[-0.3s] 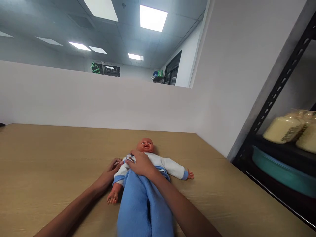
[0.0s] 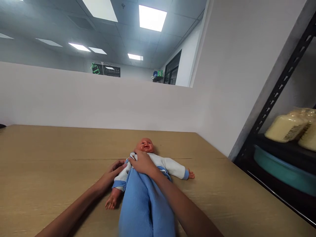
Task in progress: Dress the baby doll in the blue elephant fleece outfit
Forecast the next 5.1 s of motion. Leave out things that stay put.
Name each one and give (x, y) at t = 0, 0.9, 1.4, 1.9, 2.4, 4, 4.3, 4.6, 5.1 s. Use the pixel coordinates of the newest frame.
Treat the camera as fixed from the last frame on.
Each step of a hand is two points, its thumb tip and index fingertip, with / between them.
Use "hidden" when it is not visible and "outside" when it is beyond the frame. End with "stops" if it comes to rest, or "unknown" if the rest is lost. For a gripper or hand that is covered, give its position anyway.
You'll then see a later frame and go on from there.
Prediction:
right hand: (129, 159)/(131, 158) (129, 157)/(130, 155) (139, 154)/(140, 149) (140, 154)/(142, 153) (136, 155)/(140, 158) (153, 155)/(154, 153) (171, 172)/(170, 161) (178, 178)/(176, 160) (178, 176)/(181, 164)

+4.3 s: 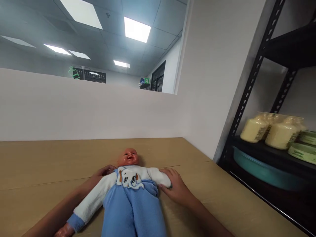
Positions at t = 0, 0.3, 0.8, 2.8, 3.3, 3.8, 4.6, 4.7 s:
baby doll in blue and white fleece outfit: (130, 195) (130, 198) (135, 203) (128, 197) (128, 196) (127, 199) (128, 197) (128, 197)
right hand: (160, 185)/(159, 171) (168, 190)/(164, 169) (168, 189)/(170, 174) unknown

